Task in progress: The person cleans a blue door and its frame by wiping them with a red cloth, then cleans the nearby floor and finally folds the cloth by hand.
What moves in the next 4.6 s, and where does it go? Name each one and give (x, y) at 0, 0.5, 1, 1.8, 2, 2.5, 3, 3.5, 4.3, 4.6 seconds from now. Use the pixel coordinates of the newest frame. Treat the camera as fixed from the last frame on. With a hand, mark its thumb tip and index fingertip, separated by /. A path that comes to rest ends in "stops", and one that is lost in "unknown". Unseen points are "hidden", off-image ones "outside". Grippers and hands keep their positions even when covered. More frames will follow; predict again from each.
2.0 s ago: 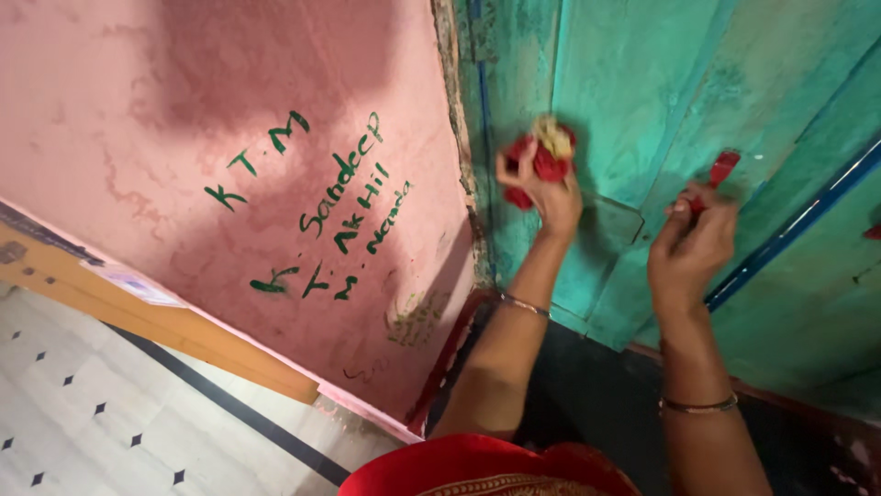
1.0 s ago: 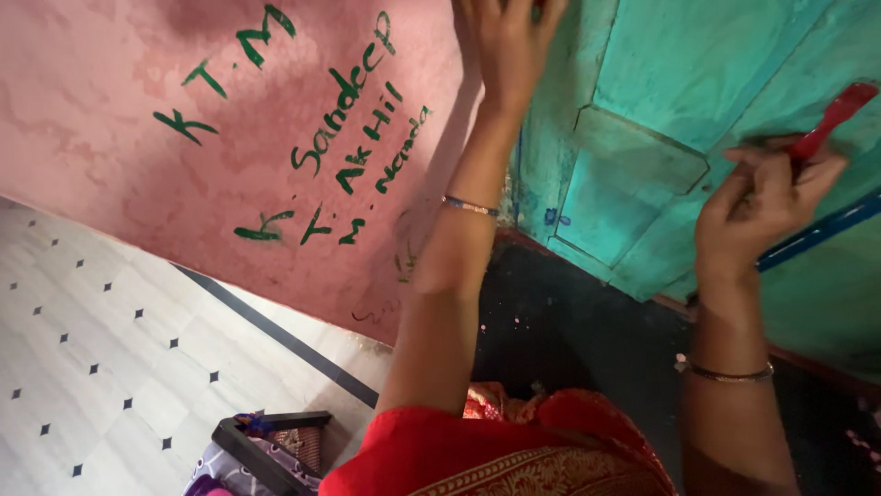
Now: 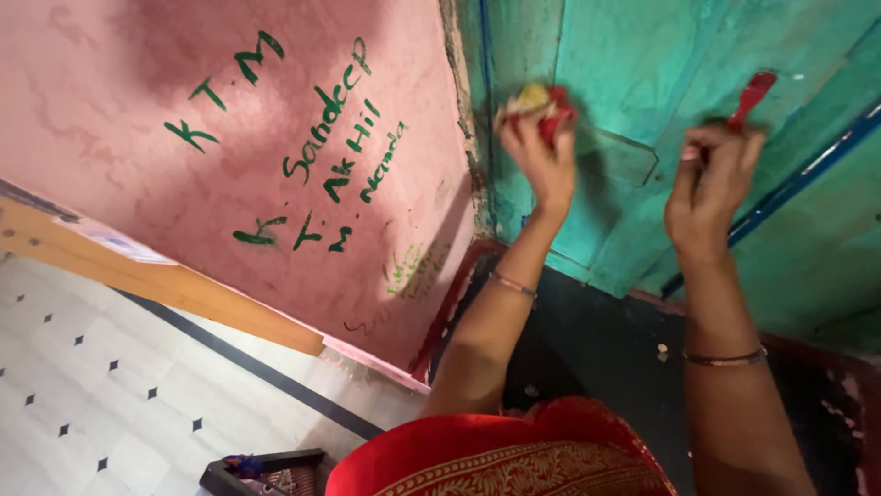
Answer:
red and yellow cloth: (537, 113) (643, 147) (570, 189) (598, 265) (589, 272) (573, 266) (573, 179) (525, 216) (610, 288) (651, 273)
green and blue wooden shutter: (633, 96) (658, 100) (654, 136) (646, 172) (646, 170) (643, 170) (635, 166) (636, 167) (681, 133) (683, 139)
left hand: (565, 129)/(542, 114) (655, 188)/(663, 165) (595, 203)/(556, 184) (610, 282)/(605, 259) (602, 290)/(600, 273) (582, 271)/(571, 257) (596, 192)/(574, 176) (544, 226)/(524, 210) (627, 276)/(607, 267) (671, 263)/(665, 252)
right hand: (692, 150)/(695, 142) (735, 154)/(758, 145) (720, 175)/(748, 158) (716, 185)/(737, 175) (719, 183)/(737, 178) (718, 182)/(731, 182) (711, 177)/(728, 178) (715, 182)/(728, 186) (745, 175)/(755, 170) (751, 184)/(759, 169)

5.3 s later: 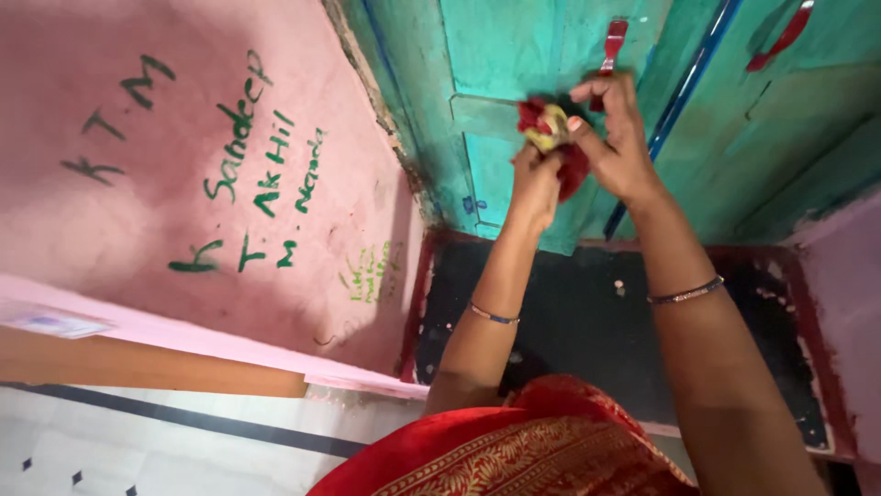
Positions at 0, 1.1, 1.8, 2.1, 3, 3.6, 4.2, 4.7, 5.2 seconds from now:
red and yellow cloth: (551, 138) (574, 239) (512, 172) (489, 146) (478, 282) (475, 311) (712, 88) (755, 64) outside
green and blue wooden shutter: (523, 76) (469, 133) (473, 202) (473, 245) (411, 201) (360, 186) (317, 151) (288, 118) (342, 210)
green and blue wooden shutter: (771, 124) (771, 124) (771, 124) (771, 124) (771, 124) (771, 124) (802, 88) (859, 73) outside
left hand: (562, 153)/(562, 124) (458, 228)/(455, 202) (481, 142)/(477, 122) (433, 160)/(446, 152) (420, 193)/(364, 193) (336, 213)/(274, 227) (287, 222)/(219, 248) (287, 217)/(238, 242) (798, 200)/(803, 170)
right hand: (571, 123)/(579, 95) (569, 235)/(611, 208) unknown

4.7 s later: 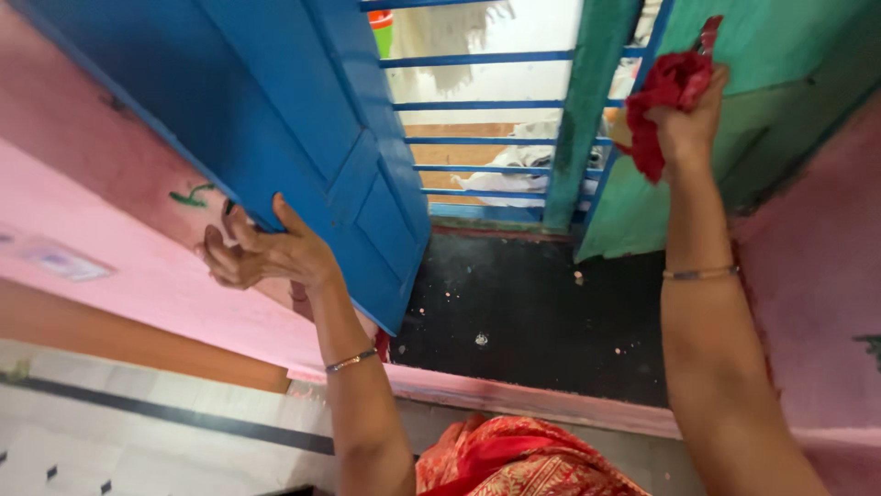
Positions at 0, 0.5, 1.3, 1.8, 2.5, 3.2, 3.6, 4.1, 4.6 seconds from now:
red and yellow cloth: (663, 103) outside outside (722, 270) (532, 293) (536, 283) (576, 285) (559, 238) (521, 196)
green and blue wooden shutter: (282, 124) (329, 207) stops
green and blue wooden shutter: (750, 117) outside outside (739, 285) stops
left hand: (276, 198)/(233, 215) (690, 210)/(693, 187) outside (675, 244)/(683, 232) (508, 310)/(495, 290) (509, 278)/(510, 261) (517, 247)/(495, 231) (469, 270)/(456, 261) (470, 256)/(456, 249)
right hand: (647, 114)/(691, 66) outside outside (718, 263)/(768, 247) (569, 267)/(569, 251) (524, 305)/(526, 281) (583, 288)/(598, 275) (529, 233)/(548, 216) (506, 200)/(510, 187)

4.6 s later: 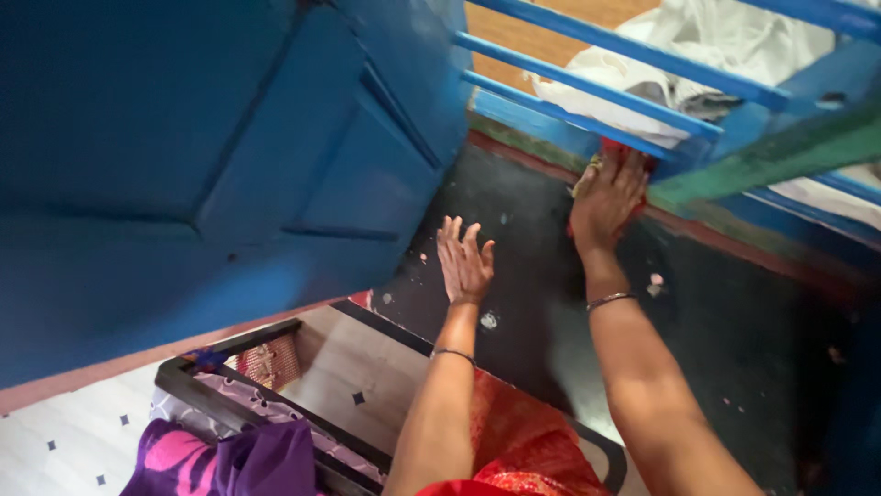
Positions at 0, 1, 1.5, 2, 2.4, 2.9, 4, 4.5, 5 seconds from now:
red and yellow cloth: (613, 172) (518, 142) (642, 244) (496, 163) (442, 238) (385, 327) (516, 197) (453, 323) (569, 214)
left hand: (492, 237)/(475, 221) (490, 234)/(470, 219) (456, 286)/(438, 273) (457, 299)/(432, 281) (410, 313)/(394, 304) (367, 351)/(368, 333) (427, 349)/(402, 314) (430, 312)/(405, 291) (455, 341)/(430, 298)
right hand: (585, 168)/(603, 148) (483, 169)/(483, 144) (589, 241)/(615, 220) (455, 180)/(463, 159) (405, 275)/(411, 241) (376, 352)/(365, 330) (481, 218)/(491, 189) (434, 354)/(422, 329) (547, 227)/(553, 199)

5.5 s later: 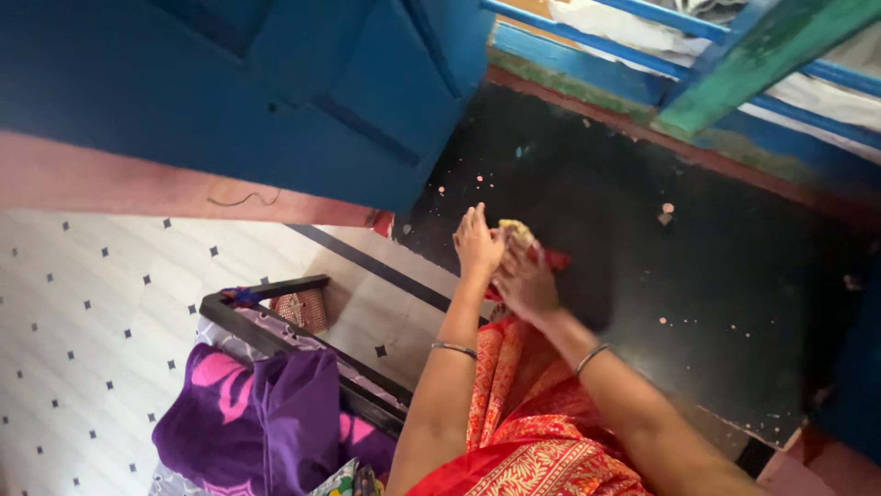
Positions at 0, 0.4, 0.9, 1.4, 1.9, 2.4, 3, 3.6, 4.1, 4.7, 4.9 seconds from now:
red and yellow cloth: (523, 251) (670, 188) (807, 258) (750, 276) (620, 232) (803, 371) (521, 283) (677, 292) (790, 244) (762, 365) (673, 353)
left hand: (505, 227)/(479, 203) (556, 247)/(542, 216) (623, 281)/(630, 248) (623, 275)/(625, 239) (594, 268)/(593, 237) (632, 322)/(642, 289) (610, 294)/(611, 262) (601, 313)/(620, 260) (596, 317)/(624, 261) (607, 326)/(616, 281) (604, 326)/(596, 286)
right hand: (498, 277)/(496, 259) (642, 202)/(659, 173) (777, 257)/(816, 243) (701, 267)/(737, 261) (597, 254)/(615, 231) (767, 364)/(806, 359) (525, 308)/(544, 279) (652, 301)/(672, 276) (761, 253)/(795, 231) (728, 370)/(755, 364) (647, 348)/(670, 333)

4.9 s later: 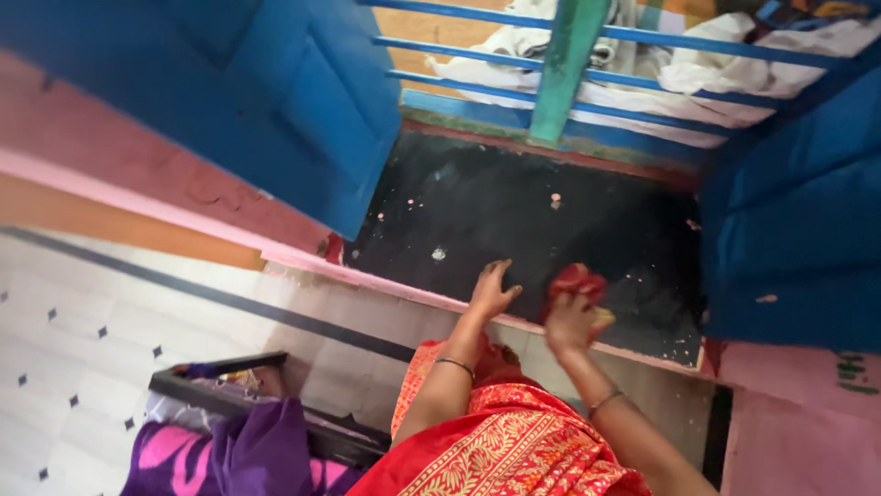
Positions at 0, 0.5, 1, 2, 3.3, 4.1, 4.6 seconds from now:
red and yellow cloth: (578, 296) (405, 293) (233, 274) (31, 269) outside outside outside
left hand: (520, 286)/(508, 255) (378, 275)/(379, 274) (202, 270)/(196, 257) outside outside outside outside
right hand: (558, 297)/(573, 281) (402, 292)/(391, 274) (240, 264)/(236, 240) (50, 245)/(44, 248) outside outside outside

